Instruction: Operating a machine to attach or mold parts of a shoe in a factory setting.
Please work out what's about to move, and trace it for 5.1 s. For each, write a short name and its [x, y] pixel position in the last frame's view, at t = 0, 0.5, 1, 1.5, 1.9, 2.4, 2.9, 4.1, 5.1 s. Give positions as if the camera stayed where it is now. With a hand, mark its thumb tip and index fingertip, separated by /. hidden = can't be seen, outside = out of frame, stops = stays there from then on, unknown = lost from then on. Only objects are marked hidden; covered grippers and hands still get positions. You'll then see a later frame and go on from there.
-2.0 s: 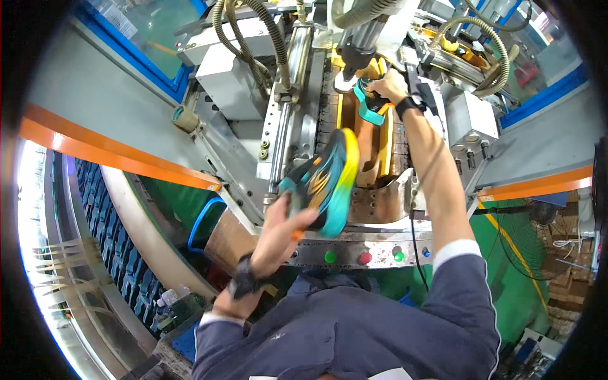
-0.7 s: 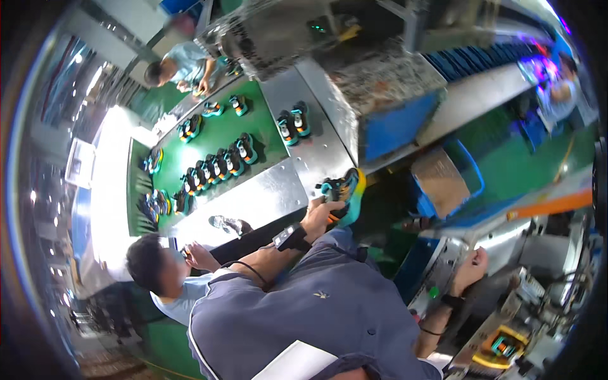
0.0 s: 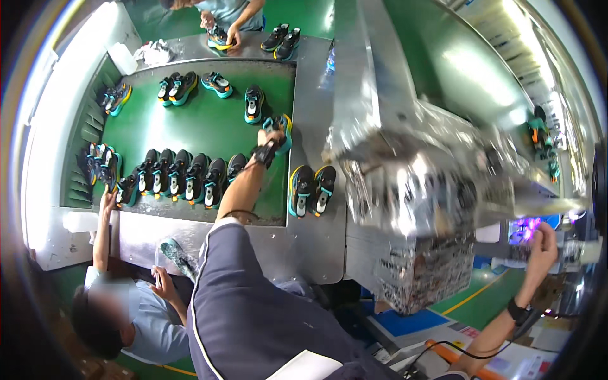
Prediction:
black sneaker with yellow-teal sole: [278, 133] hidden hidden hidden hidden hidden hidden hidden [262, 105]
black sneaker with yellow-teal sole: [541, 138] [541, 138] [530, 128] [517, 130] [522, 320] outside outside outside hidden
black sneaker with yellow-teal sole: hidden hidden hidden hidden hidden outside outside [407, 378] [273, 204]
left hand: [280, 133]/[275, 136] [224, 141]/[218, 133] [237, 193]/[231, 187] [334, 243]/[335, 239] [459, 333]/[487, 275] outside outside [387, 369]/[398, 366] [275, 200]/[268, 198]
right hand: [539, 233]/[540, 224] [541, 121]/[546, 132] [534, 103]/[538, 107] [524, 102]/[526, 104] [507, 315]/[558, 325] outside outside outside [527, 277]/[531, 272]

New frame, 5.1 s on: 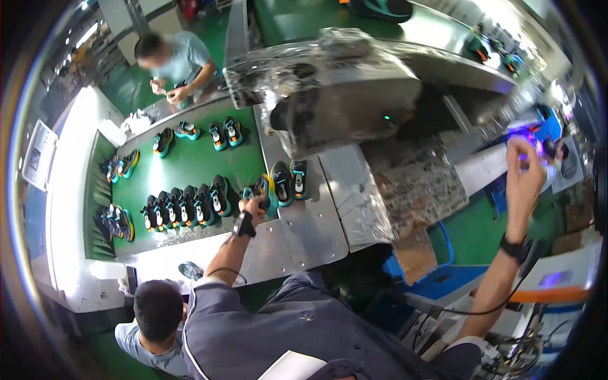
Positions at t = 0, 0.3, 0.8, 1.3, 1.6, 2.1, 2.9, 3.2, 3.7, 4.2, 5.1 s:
black sneaker with yellow-teal sole: [258, 195] [260, 143] [246, 125] stops
black sneaker with teal sole: [380, 9] [380, 9] [372, 4] [463, 193] [472, 329] outside outside outside outside outside hidden
black sneaker with teal sole: hidden hidden hidden hidden hidden outside outside [486, 368] [452, 354] [369, 320] [263, 183]
left hand: [264, 197]/[259, 198] [264, 143]/[261, 148] [280, 176]/[281, 173] [424, 170]/[458, 206] [462, 321]/[468, 322] outside outside [461, 352]/[463, 344] [420, 335]/[422, 328] [345, 310]/[345, 306] [271, 203]/[258, 197]
right hand: [513, 147]/[515, 141] [435, 28]/[427, 6] [379, 15]/outside [507, 189]/[508, 157] [481, 344]/[504, 340] outside outside outside [422, 358]/[424, 357] [412, 338]/[416, 336] [417, 12]/[416, 1]

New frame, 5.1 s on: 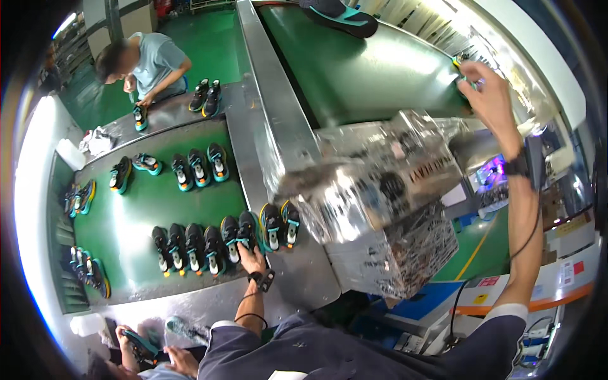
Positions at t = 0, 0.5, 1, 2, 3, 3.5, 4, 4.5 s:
black sneaker with teal sole: [342, 16] [357, 16] [444, 138] outside outside outside outside outside
black sneaker with yellow-teal sole: hidden hidden hidden outside outside outside [458, 355] [441, 358]
left hand: [253, 248]/[238, 242] [259, 244]/[243, 239] [262, 246]/[253, 240] [460, 364]/[452, 376] outside/[443, 379] outside/[445, 377] [438, 345]/[436, 338] [415, 354]/[414, 347]
right hand: [461, 82]/[462, 67] [316, 9]/outside [421, 69]/[425, 53] outside/[491, 378] outside outside outside outside

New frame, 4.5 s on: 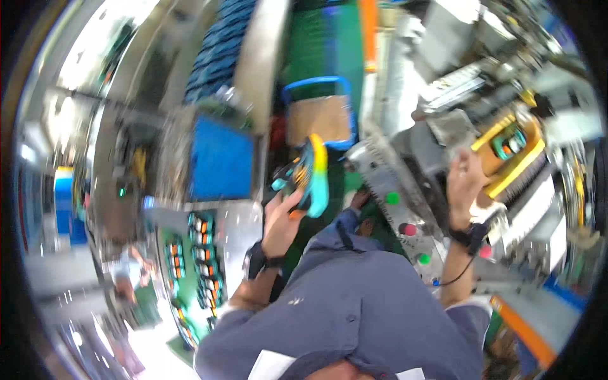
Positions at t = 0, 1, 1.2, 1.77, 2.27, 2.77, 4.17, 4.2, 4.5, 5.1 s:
black sneaker with yellow-teal sole: [304, 178] [190, 248] [184, 240] [171, 244] stops
black sneaker with yellow-teal sole: hidden [88, 201] [88, 201] [88, 203] [65, 196] [309, 131] [509, 153] [508, 152] [510, 130] [508, 146]
black sneaker with yellow-teal sole: hidden hidden hidden hidden hidden hidden [426, 134] [413, 126] [316, 142] [269, 232]
left hand: [301, 196]/[302, 186] [194, 245]/[198, 246] [188, 237]/[192, 241] [185, 240]/[184, 246] [139, 216]/[134, 187] [297, 163]/[304, 123] [401, 140]/[408, 126] [387, 139]/[396, 123] [302, 168]/[305, 159] [269, 240]/[272, 237]
right hand: [458, 158]/[460, 152] [103, 126]/[97, 123] [79, 158]/[80, 147] [84, 198]/[83, 191] [83, 191]/[54, 190] [304, 172]/[361, 116] [513, 142]/[522, 145] [512, 144]/[521, 146] [501, 130]/[513, 121] [397, 164]/[395, 158]

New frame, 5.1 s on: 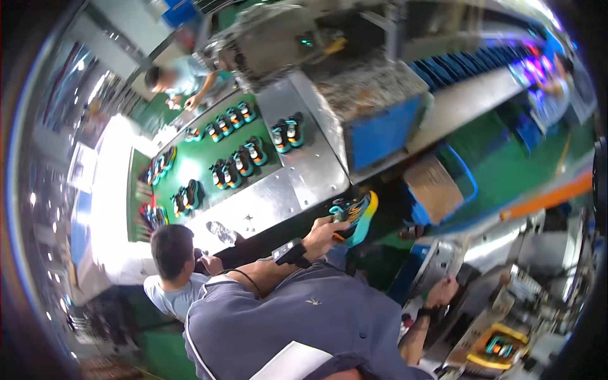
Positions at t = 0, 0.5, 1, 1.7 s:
black sneaker with yellow-teal sole: [353, 218] [270, 146] [247, 120] hidden
left hand: [348, 223]/[349, 222] [269, 150]/[268, 151] [248, 123]/[245, 124] [301, 111]/[316, 95]
right hand: [448, 279]/[451, 276] [395, 14]/[398, 8] outside outside

